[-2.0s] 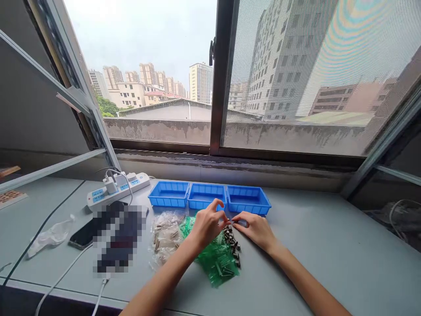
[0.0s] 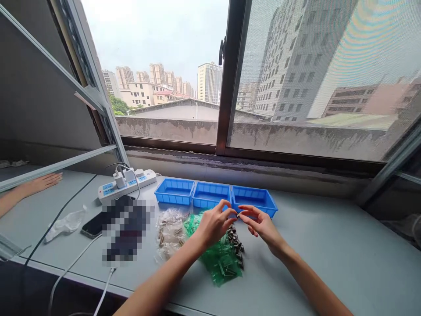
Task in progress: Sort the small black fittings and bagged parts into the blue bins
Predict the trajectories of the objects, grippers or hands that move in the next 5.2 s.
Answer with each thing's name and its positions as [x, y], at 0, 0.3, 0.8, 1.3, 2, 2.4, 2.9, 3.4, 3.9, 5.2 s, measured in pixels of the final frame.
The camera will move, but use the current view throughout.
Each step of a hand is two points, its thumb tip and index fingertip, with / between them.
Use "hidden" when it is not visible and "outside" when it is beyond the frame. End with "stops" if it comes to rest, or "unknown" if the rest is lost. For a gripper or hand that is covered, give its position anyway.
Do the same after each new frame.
left hand: [234, 218]/[235, 213] [237, 221]/[233, 215] [233, 216]/[236, 212] [232, 214]/[234, 211] [233, 214]/[233, 212] [236, 220]/[231, 216] [231, 216]/[232, 217] [230, 218]/[231, 219] [235, 228]/[230, 225] [236, 224]/[231, 222]

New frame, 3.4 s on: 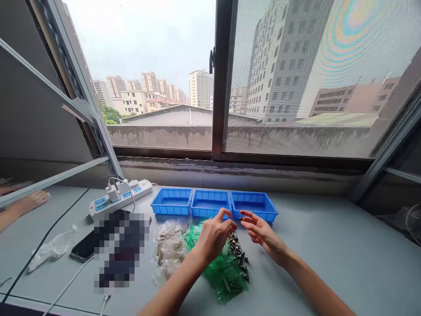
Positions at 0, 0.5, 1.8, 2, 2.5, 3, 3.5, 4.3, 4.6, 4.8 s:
left hand: [232, 227]/[233, 227] [238, 237]/[233, 234] [239, 233]/[233, 231] [239, 231]/[234, 229] [234, 223]/[236, 217] [233, 223]/[236, 218] [233, 223]/[235, 218] stops

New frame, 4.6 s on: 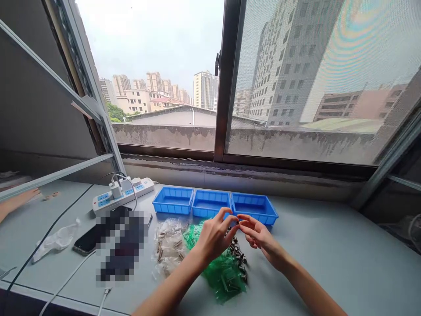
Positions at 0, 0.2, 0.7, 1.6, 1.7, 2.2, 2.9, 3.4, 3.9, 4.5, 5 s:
small black fitting: [238, 222] [239, 224] [239, 224] [260, 210] [259, 210] [257, 210] hidden hidden hidden hidden hidden
small black fitting: hidden hidden hidden hidden hidden hidden hidden hidden [236, 233] [241, 219] [236, 226]
left hand: [237, 225]/[236, 220] [237, 224]/[236, 221] [235, 225]/[236, 222] [224, 220]/[227, 223] [226, 224]/[226, 227] [224, 222]/[229, 226] [229, 222]/[224, 221] [230, 231]/[226, 233] [237, 237]/[227, 237] [231, 232]/[222, 234] [236, 230]/[231, 227]
right hand: [238, 224]/[235, 217] [239, 223]/[235, 218] [239, 225]/[234, 219] [258, 208]/[255, 206] [258, 208]/[255, 207] [258, 210]/[253, 210] [245, 232]/[237, 226] [240, 242]/[232, 239] [236, 239]/[233, 240] [245, 220]/[239, 220] [237, 224]/[235, 224]

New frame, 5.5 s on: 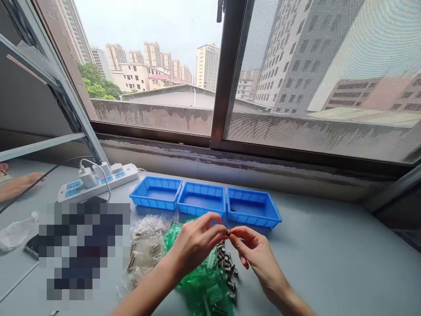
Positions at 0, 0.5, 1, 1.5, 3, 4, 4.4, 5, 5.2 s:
small black fitting: [228, 233] [230, 233] [229, 232] [254, 214] hidden hidden hidden hidden hidden
left hand: [225, 234]/[223, 232] [226, 233]/[227, 231] [229, 235]/[227, 229] [221, 225]/[217, 224] [224, 229]/[219, 228] [233, 238]/[226, 229] [230, 233]/[228, 225] [231, 234]/[229, 229] [233, 237]/[226, 227]
right hand: [228, 236]/[226, 236] [232, 233]/[230, 230] [232, 230]/[228, 222] [256, 212]/[245, 211] [236, 232]/[232, 226] [233, 235]/[229, 223] [235, 233]/[230, 220] [234, 239]/[229, 221] [237, 233]/[230, 222]

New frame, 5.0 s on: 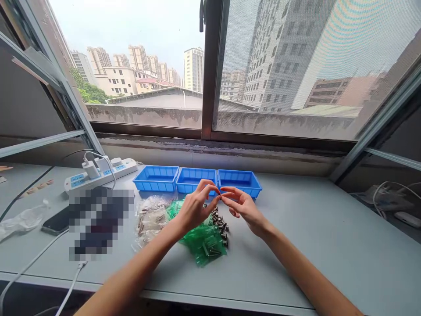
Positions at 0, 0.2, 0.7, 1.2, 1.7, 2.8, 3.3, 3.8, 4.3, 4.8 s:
small black fitting: [220, 196] [222, 195] [242, 184] [242, 183] [239, 181] hidden hidden hidden hidden hidden
left hand: [219, 197]/[218, 195] [221, 198]/[216, 194] [218, 195]/[219, 196] [222, 197]/[213, 199] [211, 187]/[207, 190] [211, 191]/[209, 188] [217, 201]/[216, 203] [221, 200]/[215, 200] [222, 203]/[216, 200] [220, 201]/[218, 196]
right hand: [221, 198]/[218, 191] [223, 193]/[219, 191] [242, 180]/[240, 182] [240, 182]/[240, 184] [241, 184]/[238, 180] [223, 204]/[217, 202] [221, 207]/[218, 208] [222, 206]/[217, 206] [222, 198]/[220, 199] [222, 198]/[219, 192]

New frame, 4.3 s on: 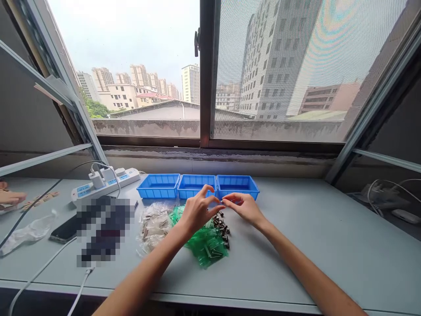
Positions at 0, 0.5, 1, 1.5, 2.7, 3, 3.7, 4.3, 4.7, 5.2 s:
small black fitting: hidden hidden hidden hidden hidden [223, 213] [223, 212] [223, 200] stops
left hand: [222, 206]/[217, 204] [221, 204]/[218, 200] [219, 200]/[220, 198] [221, 199]/[215, 196] [218, 196]/[216, 200] [225, 203]/[216, 207] [223, 203]/[219, 204] [223, 202]/[221, 200] [221, 199]/[221, 196] [219, 200]/[219, 197]
right hand: [222, 201]/[221, 203] [222, 200]/[219, 196] [220, 203]/[217, 194] [226, 194]/[222, 193] [228, 201]/[227, 201] [225, 214]/[221, 212] [224, 214]/[223, 213] [223, 202]/[220, 194] stops

